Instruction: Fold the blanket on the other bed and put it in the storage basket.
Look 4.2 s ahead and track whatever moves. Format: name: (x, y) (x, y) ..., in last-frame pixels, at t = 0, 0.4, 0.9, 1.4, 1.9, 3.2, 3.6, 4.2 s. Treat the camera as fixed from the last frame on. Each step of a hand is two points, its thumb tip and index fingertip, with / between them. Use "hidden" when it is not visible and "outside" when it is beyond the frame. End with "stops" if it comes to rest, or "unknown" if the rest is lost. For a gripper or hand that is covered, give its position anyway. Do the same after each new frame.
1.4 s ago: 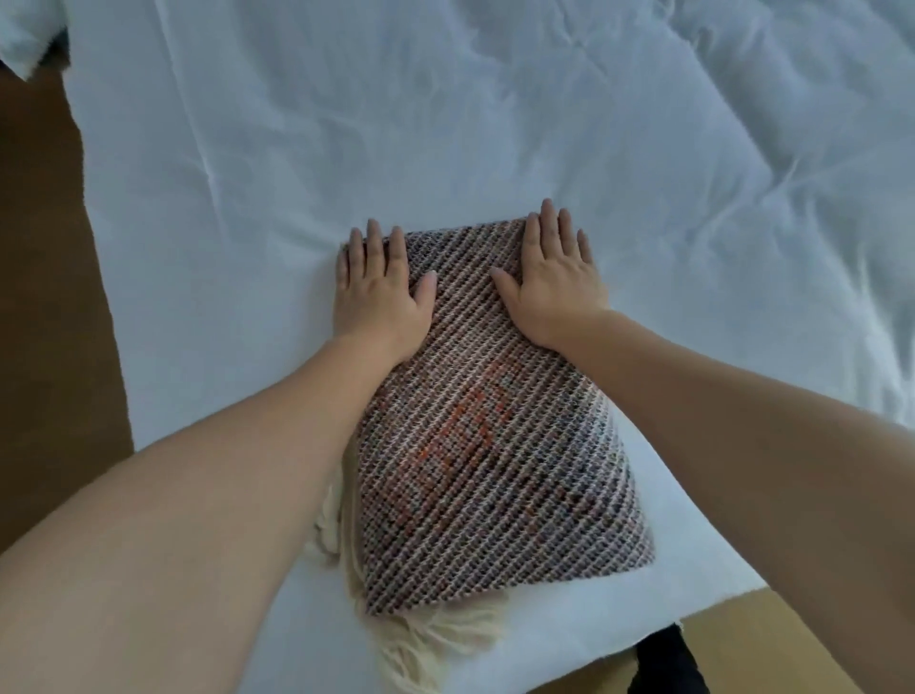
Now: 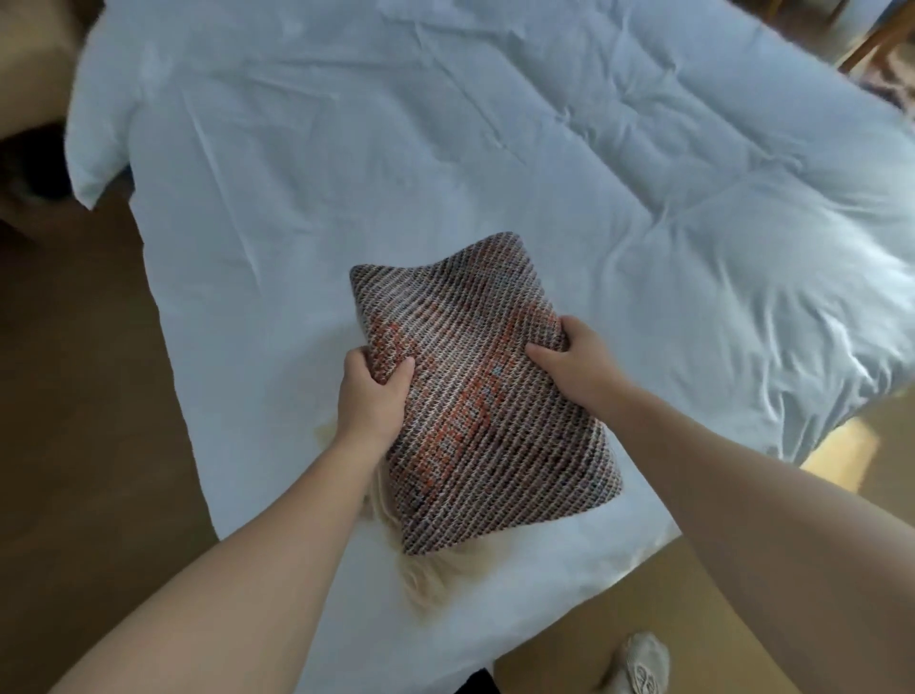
folded woven blanket with cream tassels: (479, 398) (776, 235) hidden hidden hidden outside outside outside
left hand: (410, 352)/(385, 347) (679, 72)/(604, 63) unknown
right hand: (526, 342)/(535, 331) outside unknown

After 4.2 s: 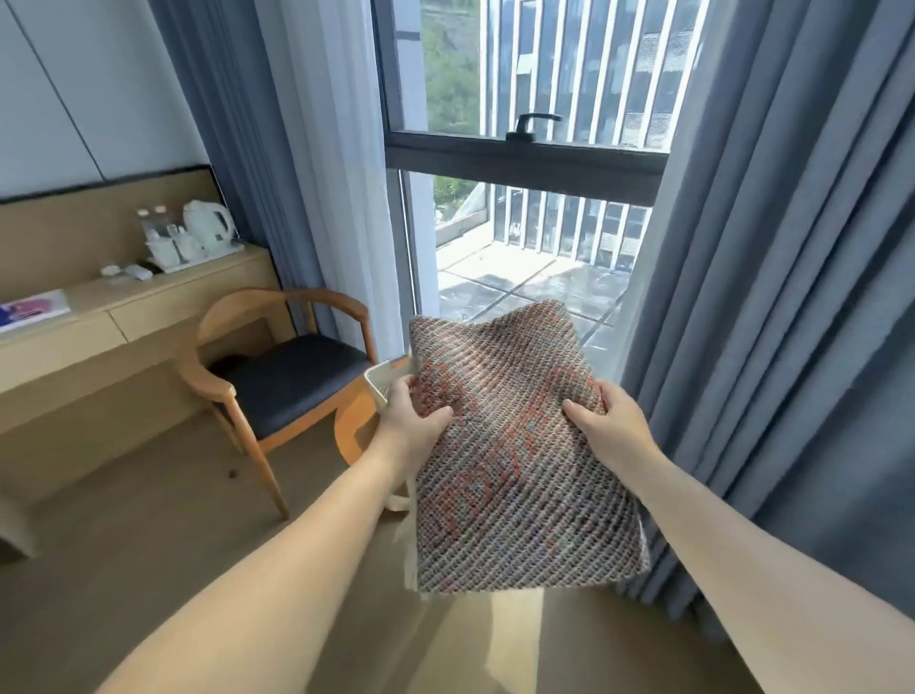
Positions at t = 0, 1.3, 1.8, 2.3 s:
folded woven blanket with cream tassels: (515, 449) (436, 371) (436, 388) (432, 390)
left hand: (453, 406)/(420, 377) (400, 376)/(382, 372) (402, 395)/(379, 385) (425, 391)/(408, 385)
right hand: (562, 403)/(568, 395) (450, 341)/(456, 336) (452, 368)/(457, 363) (440, 379)/(442, 369)

